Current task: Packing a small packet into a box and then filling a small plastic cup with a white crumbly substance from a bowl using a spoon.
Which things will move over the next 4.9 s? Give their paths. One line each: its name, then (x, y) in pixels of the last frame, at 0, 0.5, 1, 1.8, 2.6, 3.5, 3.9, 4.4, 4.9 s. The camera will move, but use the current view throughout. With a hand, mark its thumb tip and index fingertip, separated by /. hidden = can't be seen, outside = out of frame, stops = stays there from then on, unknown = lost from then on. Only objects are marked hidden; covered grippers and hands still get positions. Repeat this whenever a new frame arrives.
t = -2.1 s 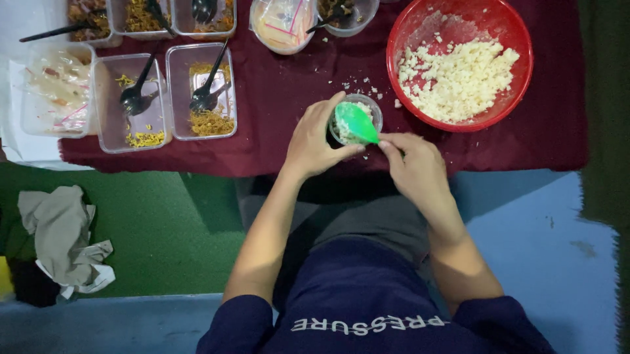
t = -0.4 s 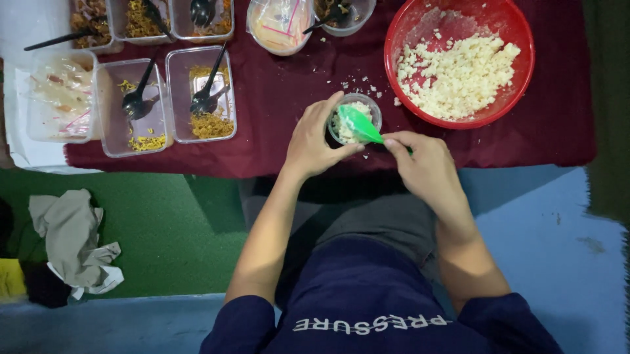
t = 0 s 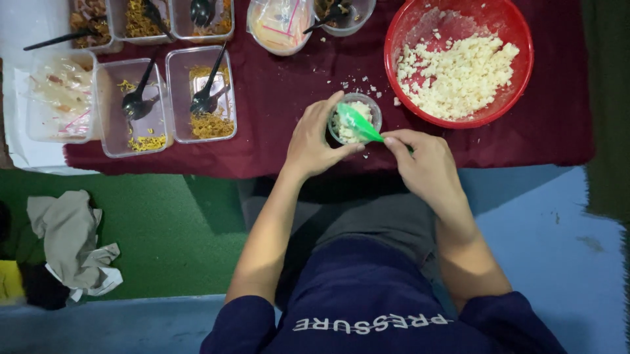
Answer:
right hand: (389, 137)/(381, 136) (388, 139)/(380, 137) (390, 143)/(381, 140) (389, 145)/(380, 141) stops

